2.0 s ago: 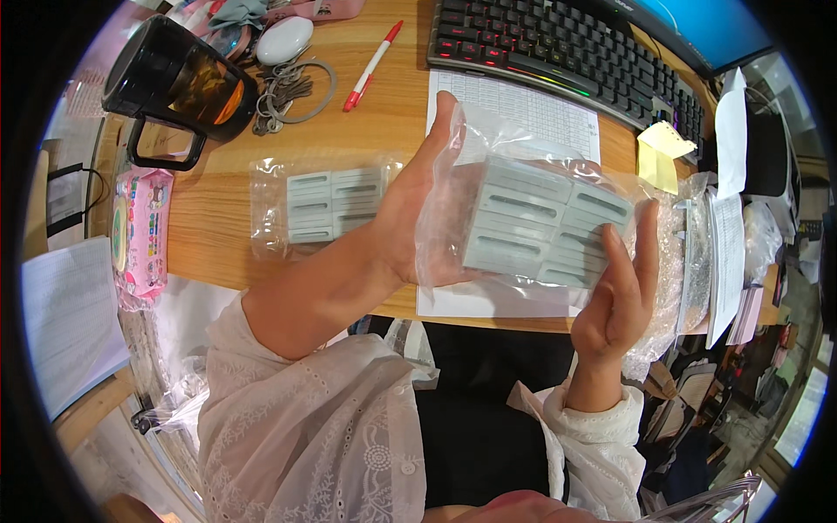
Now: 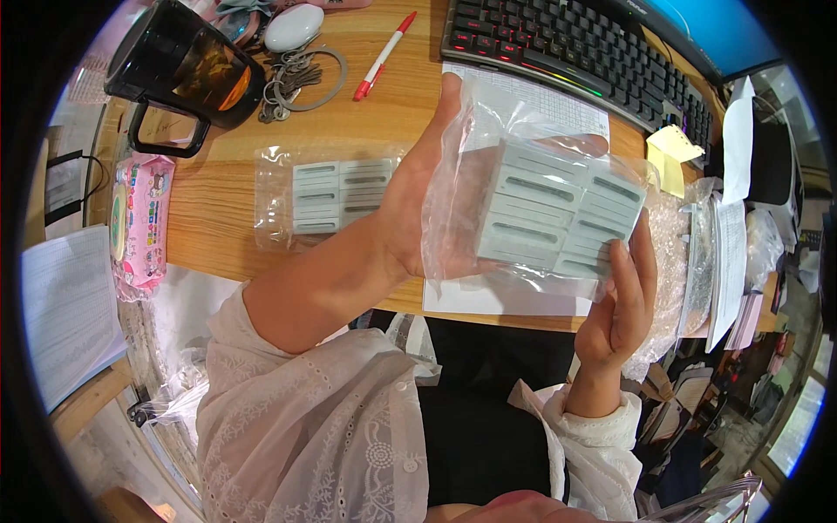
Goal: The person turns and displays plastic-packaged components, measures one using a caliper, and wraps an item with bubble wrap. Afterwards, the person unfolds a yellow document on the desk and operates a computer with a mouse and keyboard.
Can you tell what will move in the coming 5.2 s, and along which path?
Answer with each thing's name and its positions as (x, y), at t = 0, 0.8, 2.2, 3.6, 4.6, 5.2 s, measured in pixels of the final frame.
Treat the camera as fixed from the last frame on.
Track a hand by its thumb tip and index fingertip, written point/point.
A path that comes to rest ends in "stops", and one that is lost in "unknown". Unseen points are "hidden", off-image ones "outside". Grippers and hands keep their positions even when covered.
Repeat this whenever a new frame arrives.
clear bag of grey slotted components: (560, 213) (551, 199) (541, 186) (550, 216) stops
metal vernier caliper: (691, 255) (691, 255) (730, 283) (627, 302) (625, 290) (626, 288)
left hand: (437, 76)/(584, 149) (420, 70)/(578, 136) (411, 62)/(568, 128) (408, 69)/(562, 133) (408, 75)/(550, 141) (411, 79)/(549, 154)
right hand: (615, 278)/(609, 239) (576, 331)/(572, 295) (712, 305)/(730, 294) (626, 322)/(684, 276) (628, 329)/(678, 275) (626, 329)/(678, 294)

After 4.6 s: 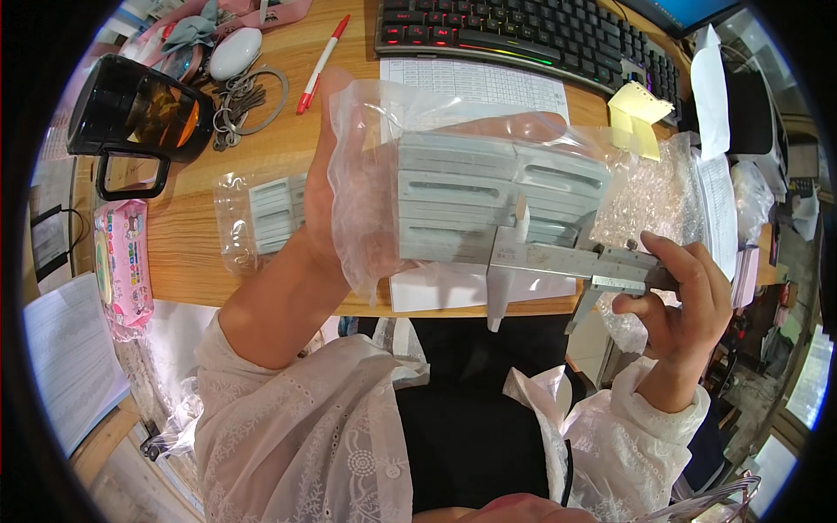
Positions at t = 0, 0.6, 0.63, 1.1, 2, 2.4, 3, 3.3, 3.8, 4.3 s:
left hand: (323, 82)/(492, 118) (325, 86)/(494, 132) (324, 84)/(495, 131) (324, 79)/(504, 128) (337, 83)/(482, 117) (334, 82)/(484, 118) (333, 78)/(490, 118) (334, 79)/(494, 124) (331, 77)/(495, 127) (333, 73)/(507, 127)
right hand: (607, 305)/(656, 239) (605, 306)/(659, 261) stops

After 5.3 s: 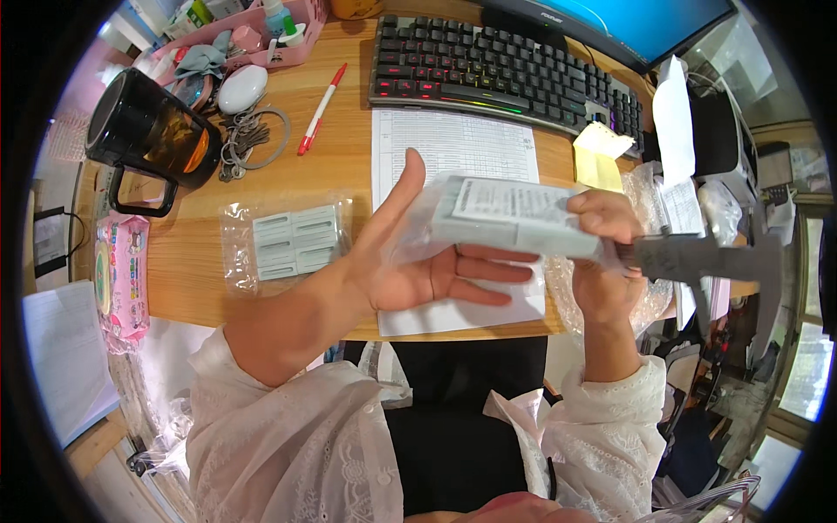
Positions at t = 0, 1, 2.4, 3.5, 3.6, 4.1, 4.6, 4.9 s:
clear bag of grey slotted components: (517, 216) (493, 230) (461, 316) (457, 321) (458, 320) (331, 233) (258, 292) (367, 266)
clear bag of grey slotted components: hidden hidden hidden hidden hidden (478, 261) (539, 235) (569, 263)
metal vernier caliper: (687, 259) (616, 230) (601, 241) (597, 240) (597, 241) (599, 266) stops
left hand: (411, 153)/(507, 202) (469, 246)/(475, 192) (502, 240)/(467, 260) (500, 243)/(464, 269) (502, 242)/(463, 266) (222, 174)/(260, 146) (190, 230)/(208, 209) (376, 207)/(373, 190)
right hand: (583, 243)/(575, 230) (555, 293)/(558, 262) (604, 264)/(619, 261) (603, 265)/(620, 266) (603, 267)/(620, 267) (486, 293)/(478, 222) (564, 253)/(525, 199) (634, 269)/(549, 225)

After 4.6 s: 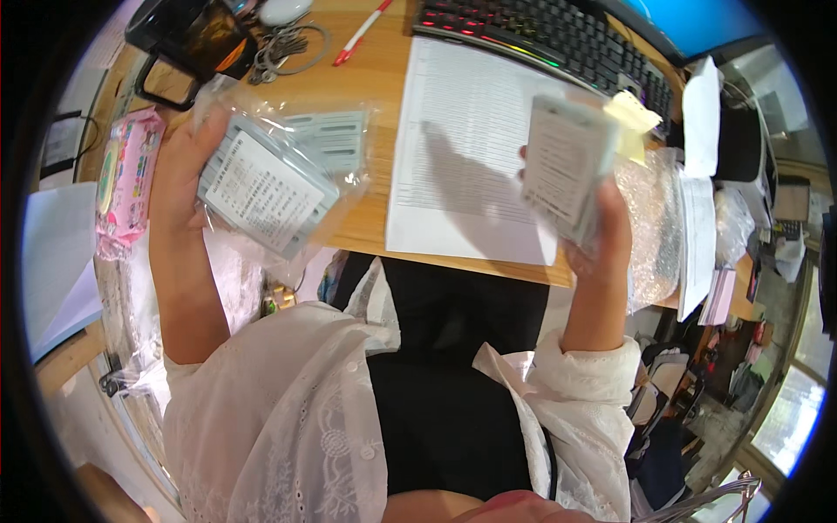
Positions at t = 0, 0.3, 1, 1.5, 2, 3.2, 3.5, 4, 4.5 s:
clear bag of grey slotted components: (267, 186) (386, 171) (420, 161) (449, 153) (449, 153) hidden hidden hidden hidden
clear bag of grey slotted components: (327, 140) (327, 140) (327, 140) (327, 140) (321, 141) (378, 125) (462, 188) (481, 215) (480, 229)
clear bag of grey slotted components: (566, 163) (593, 195) (536, 270) (513, 171) (509, 152) (479, 150) hidden hidden hidden
left hand: (214, 109)/(235, 97) (409, 108)/(405, 102) (532, 171)/(525, 164) (442, 202)/(437, 175) (308, 160)/(307, 95) (322, 108)/(354, 86) (382, 153)/(390, 107) (418, 201)/(430, 167) (424, 214)/(433, 182)
right hand: (589, 185)/(554, 135) (655, 220)/(576, 159) (609, 162)/(511, 213) (528, 190)/(537, 129) (526, 159)/(534, 122) (393, 194)/(422, 111) (478, 208)/(464, 150) (539, 213)/(485, 171) (551, 215)/(484, 180)

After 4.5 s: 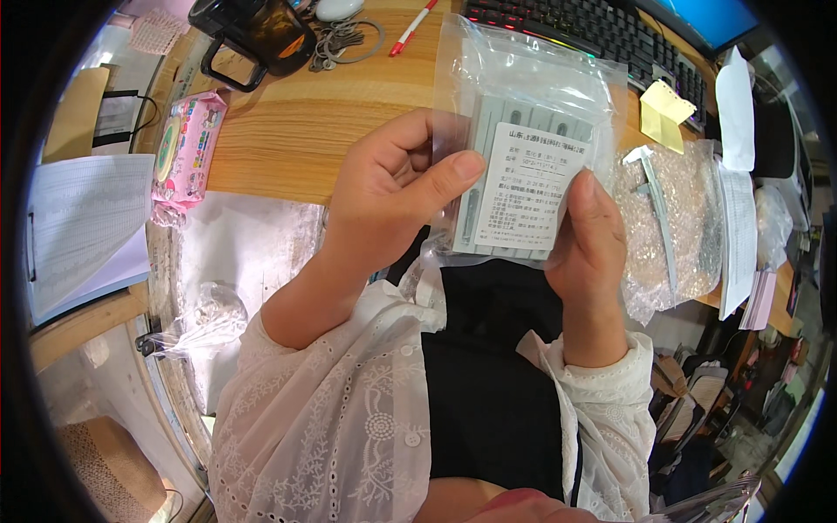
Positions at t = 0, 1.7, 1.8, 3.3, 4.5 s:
clear bag of grey slotted components: (526, 179) (528, 180) (530, 177) (508, 129) (519, 105)
left hand: (476, 163)/(484, 142) (481, 157)/(480, 128) (479, 155)/(478, 122) (505, 113)/(498, 95) (497, 147)/(481, 78)
right hand: (590, 176)/(530, 149) (568, 181)/(536, 147) (567, 180)/(539, 143) (572, 139)/(555, 133) (520, 151)/(540, 104)

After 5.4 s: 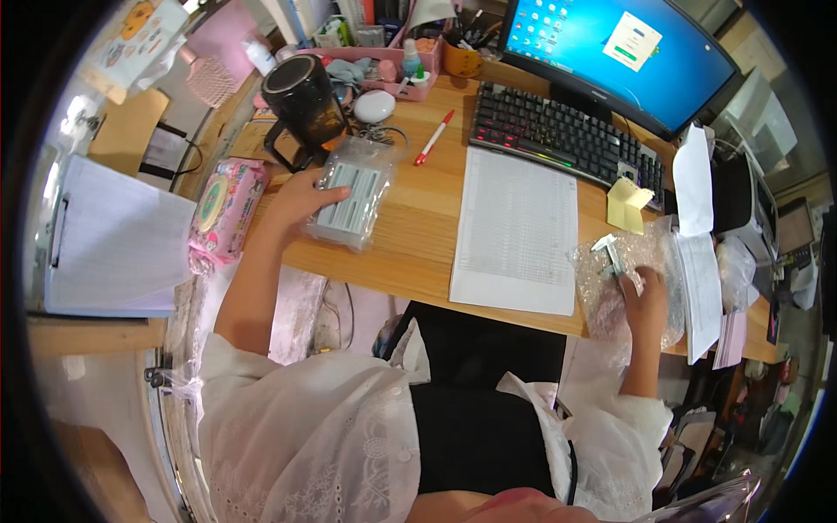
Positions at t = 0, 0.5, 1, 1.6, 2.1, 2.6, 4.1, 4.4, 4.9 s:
metal vernier caliper: (620, 268) (621, 272) (569, 272) (413, 176) (437, 189) stops
sheet of bubble wrap: (628, 285) (628, 285) (628, 285) (636, 293) (715, 306) (621, 233) (440, 208) (300, 298) (208, 298)
small white wrapped block: hidden hidden hidden hidden (652, 283) (617, 297) (509, 246) hidden hidden
left hand: (347, 189)/(343, 185) (462, 226)/(460, 207) (566, 266)/(565, 251) (407, 181)/(404, 166) (509, 202)/(511, 175) (624, 299)/(632, 267) (484, 314)/(446, 282) (307, 365)/(266, 339) (230, 370)/(215, 362)
right hand: (627, 278)/(641, 270) (625, 293)/(635, 294) (567, 296)/(565, 276) (631, 339)/(642, 320) (716, 336)/(712, 318) (634, 335)/(643, 303) (502, 230)/(450, 227) (319, 304)/(306, 276) (219, 317)/(212, 295)

